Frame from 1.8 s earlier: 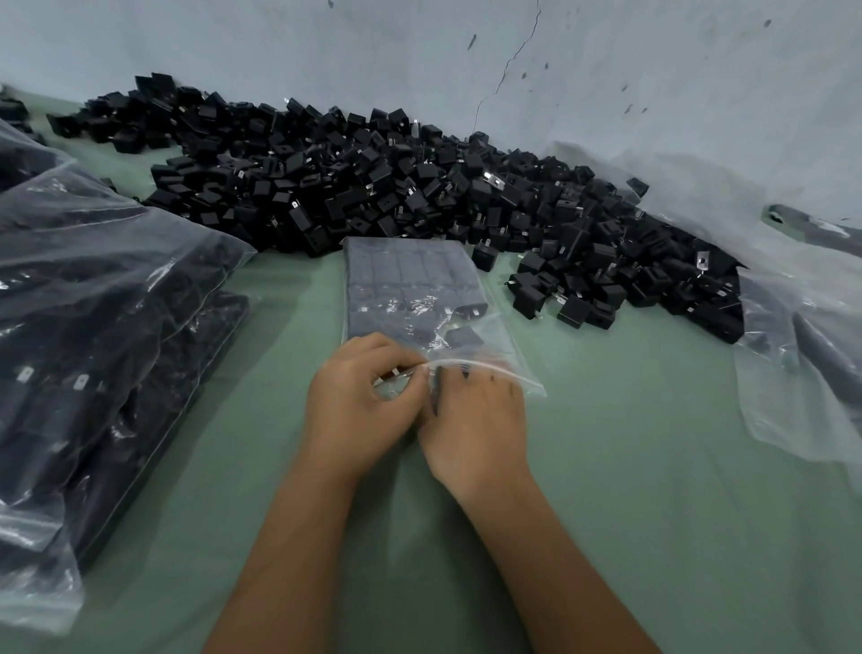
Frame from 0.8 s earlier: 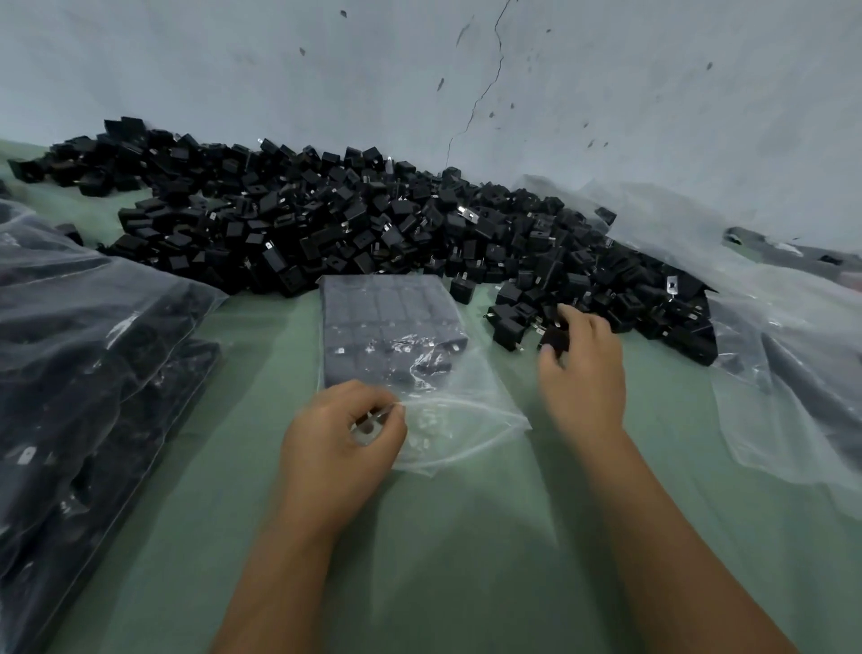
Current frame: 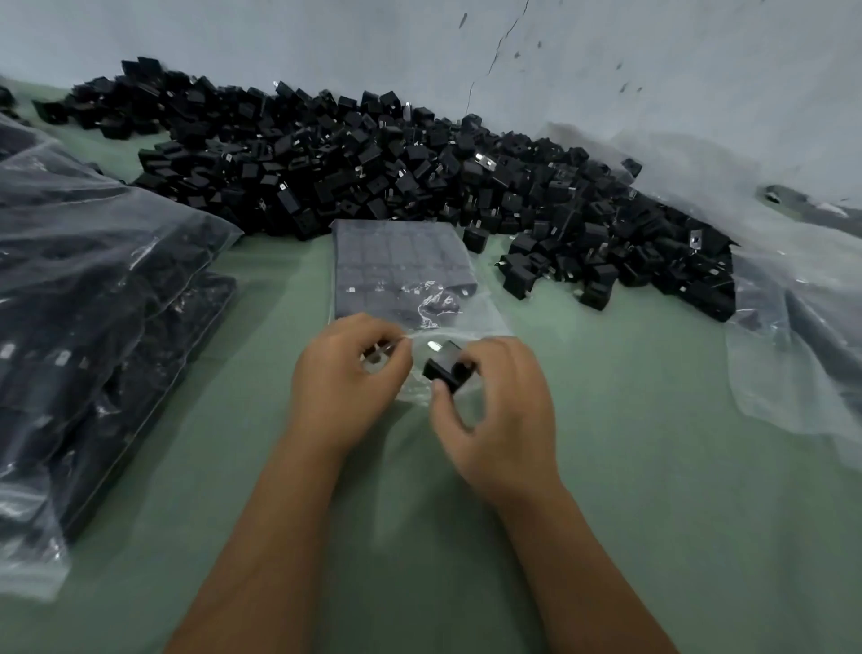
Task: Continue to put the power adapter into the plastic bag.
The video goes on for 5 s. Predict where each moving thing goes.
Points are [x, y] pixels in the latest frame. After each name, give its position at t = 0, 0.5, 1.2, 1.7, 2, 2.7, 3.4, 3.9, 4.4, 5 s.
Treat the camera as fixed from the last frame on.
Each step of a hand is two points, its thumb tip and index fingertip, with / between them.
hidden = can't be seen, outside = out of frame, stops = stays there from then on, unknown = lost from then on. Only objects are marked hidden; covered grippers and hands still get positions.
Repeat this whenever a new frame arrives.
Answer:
black power adapter: [448, 367] [448, 364] [464, 315] [468, 305] stops
black power adapter: [517, 282] [517, 282] [517, 282] [517, 282] [517, 282] [558, 291] [405, 373] [373, 367] [362, 358] [355, 351]
left hand: [404, 341]/[408, 348] [408, 340]/[412, 346] [415, 347]/[420, 348] [415, 346]/[420, 347] [409, 341]/[412, 352] [408, 342]/[411, 354] [384, 325]/[397, 325] [309, 335]/[316, 312] [317, 332]/[328, 316] [308, 339]/[323, 316]
right hand: [442, 375]/[455, 363] [433, 402]/[441, 377] [425, 364]/[427, 379] [423, 349]/[433, 344] [458, 344]/[465, 370] [554, 290]/[561, 292] [418, 354]/[429, 373] [398, 398]/[379, 384] [362, 395]/[357, 378] [357, 384]/[349, 353]

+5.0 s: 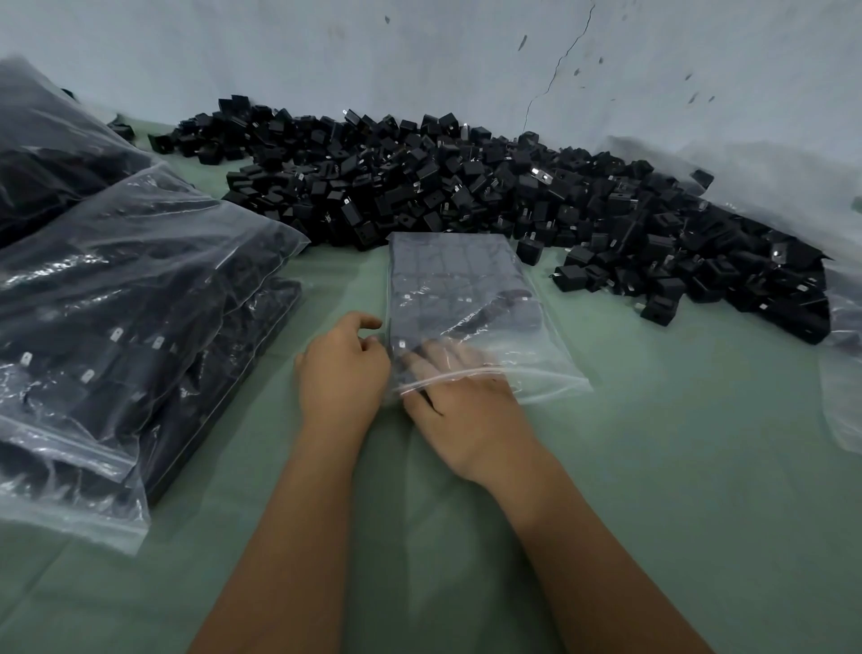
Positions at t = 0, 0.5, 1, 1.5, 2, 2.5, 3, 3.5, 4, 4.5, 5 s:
black power adapter: [659, 309] [659, 309] [655, 309] [652, 308] [633, 320] [536, 343] [449, 367] [449, 369] [464, 364] [473, 363] [461, 359]
left hand: [363, 340]/[377, 320] [364, 313]/[388, 297] [371, 314]/[392, 304] [363, 310]/[387, 306] [372, 305]/[390, 301] [469, 382]/[460, 297] [432, 326]/[444, 314] [448, 338]/[450, 317] [360, 306]/[380, 300] [377, 316]/[399, 308] [396, 337]/[407, 321]
right hand: [407, 384]/[400, 356] [407, 390]/[402, 366] [599, 285]/[583, 297] [636, 315]/[652, 290] [614, 327]/[644, 289] [535, 357]/[533, 322] [457, 382]/[452, 362] [430, 369]/[435, 350] [456, 366]/[442, 347] [469, 358]/[470, 346] [472, 370]/[468, 389]

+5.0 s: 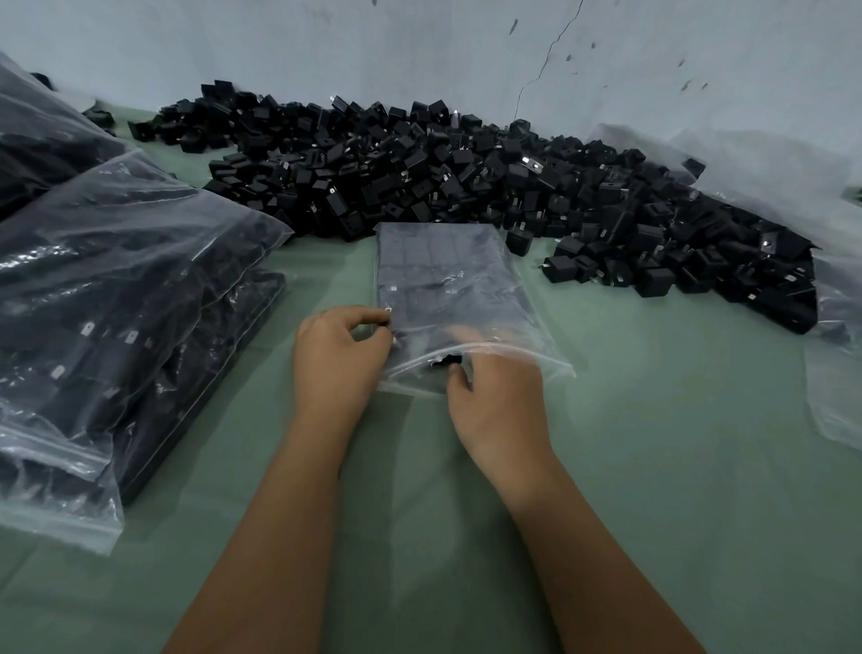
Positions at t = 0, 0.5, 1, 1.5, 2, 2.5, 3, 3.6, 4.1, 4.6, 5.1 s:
black power adapter: [446, 352] [437, 348] [420, 344] [416, 344] hidden hidden hidden hidden hidden hidden hidden
black power adapter: hidden hidden hidden hidden hidden hidden [603, 285] [555, 336] [460, 370] [453, 366] [455, 362]
left hand: [381, 330]/[393, 313] [380, 332]/[391, 318] [380, 332]/[388, 318] [374, 310]/[394, 313] [407, 311]/[441, 317] [405, 303]/[436, 335] [415, 316]/[438, 339] [466, 381]/[455, 310] [432, 320]/[448, 316] [433, 319]/[450, 311] [446, 336]/[464, 323]
right hand: [458, 363]/[454, 383] [455, 382]/[444, 376] [437, 387]/[420, 324] [427, 388]/[415, 322] [449, 373]/[450, 381] [638, 266]/[691, 238] [589, 294]/[612, 251] [540, 352]/[554, 314] [449, 349]/[474, 361] [456, 387]/[452, 380] [453, 379]/[449, 350]

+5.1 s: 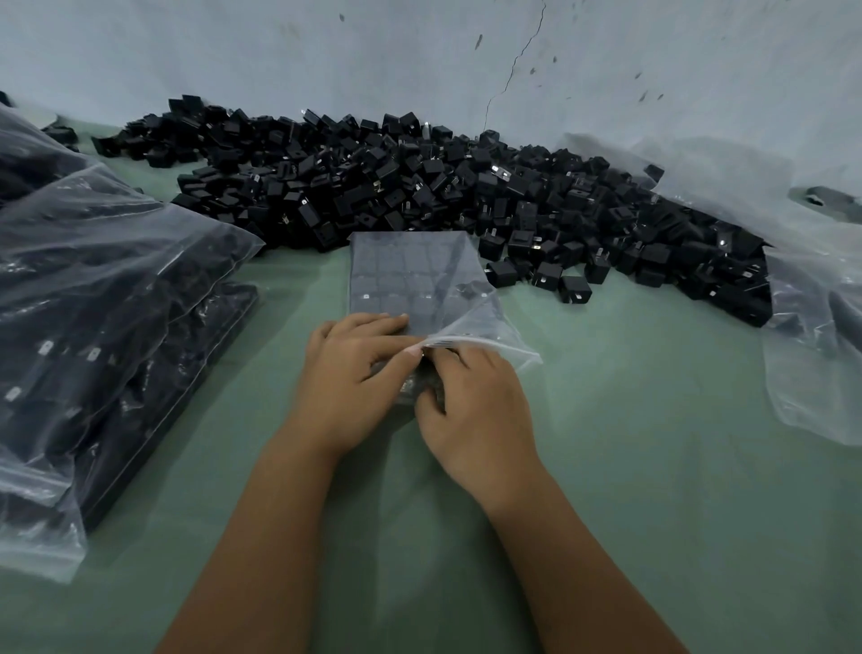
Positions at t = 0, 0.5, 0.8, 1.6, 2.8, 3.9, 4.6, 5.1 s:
black power adapter: [575, 289] [575, 289] [575, 289] [566, 299] [462, 374] [452, 350] [458, 333] [458, 333]
left hand: [418, 341]/[437, 327] [429, 376]/[436, 354] [423, 372]/[429, 361] [439, 354]/[443, 350] [425, 376]/[438, 327] [429, 374]/[438, 329] [435, 372]/[443, 349] [431, 372]/[441, 355]
right hand: [428, 384]/[424, 356] [416, 391]/[413, 386] [505, 328]/[496, 343] [543, 321]/[553, 282] [433, 399]/[441, 372] [436, 386]/[438, 363] [544, 299]/[522, 292] [539, 298]/[530, 265]

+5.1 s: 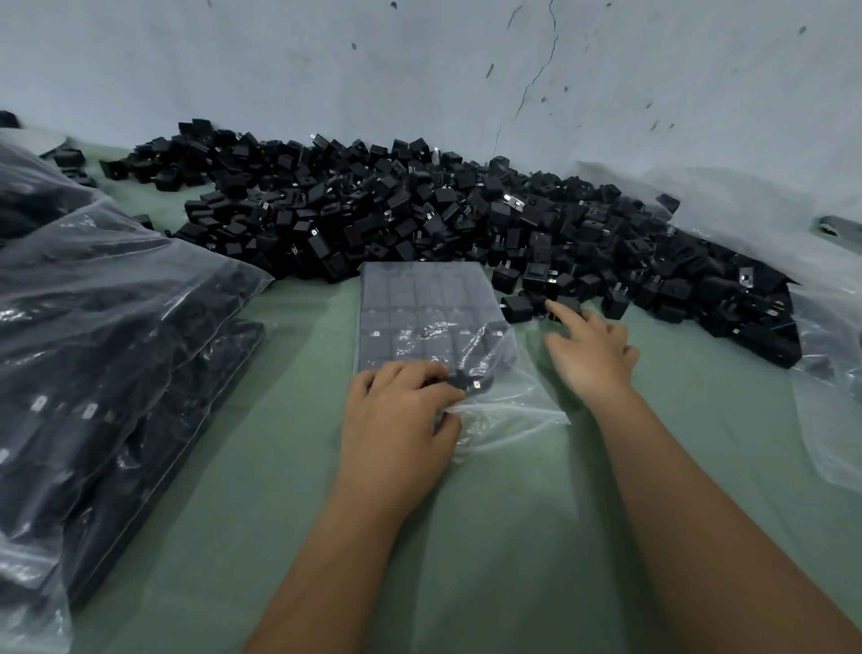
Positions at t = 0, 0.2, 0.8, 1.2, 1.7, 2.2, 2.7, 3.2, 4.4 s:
black power adapter: [564, 309] [583, 319] [504, 436] [504, 436] [519, 398] [516, 388] [514, 379] [510, 376] [509, 371]
black power adapter: [517, 309] [517, 309] [517, 309] [517, 309] [517, 309] [517, 309] [517, 309] [517, 309] [533, 318]
left hand: [447, 420]/[457, 401] [465, 412]/[462, 394] [462, 413]/[457, 388] [462, 430]/[465, 391] [466, 437]/[477, 397] [470, 430]/[477, 399] [468, 432]/[475, 403] [467, 431]/[477, 402] [466, 417]/[476, 401]
right hand: [557, 335]/[547, 299] [574, 321]/[566, 304] [497, 450]/[511, 419] [494, 443]/[524, 443] [514, 400]/[544, 396] [528, 404]/[537, 383] [531, 400]/[529, 378] [536, 393]/[524, 363] [521, 323]/[538, 306]

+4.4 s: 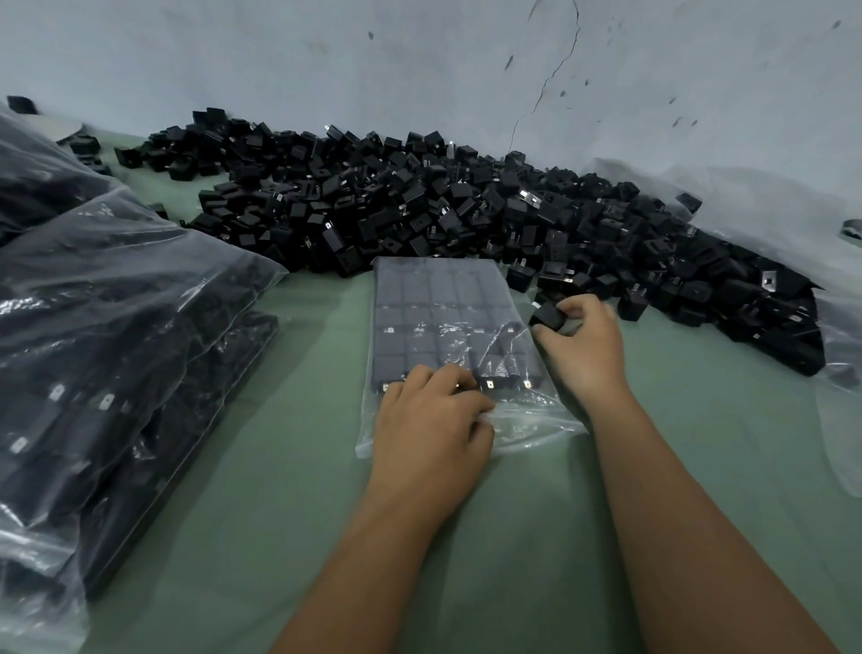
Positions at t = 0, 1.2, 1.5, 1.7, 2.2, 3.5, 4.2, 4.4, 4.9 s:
black power adapter: [550, 318] [406, 446] [402, 446] [393, 437] [388, 427] hidden hidden [378, 406] [378, 406]
handful of black power adapters: hidden hidden hidden hidden hidden hidden [574, 289] [574, 289] [542, 271]
left hand: [480, 417]/[491, 402] [327, 397]/[340, 368] [337, 400]/[347, 379] [351, 397]/[349, 376] [354, 398]/[349, 378] [385, 380]/[388, 392] [383, 321]/[404, 348] [382, 310]/[406, 293] [289, 299]/[333, 276]
right hand: [536, 322]/[555, 306] [415, 479]/[409, 434] [439, 484]/[403, 447] [428, 492]/[393, 439] [406, 491]/[389, 438] [374, 479]/[374, 430] [530, 388]/[506, 377] [575, 329]/[578, 292] [507, 280]/[510, 238]

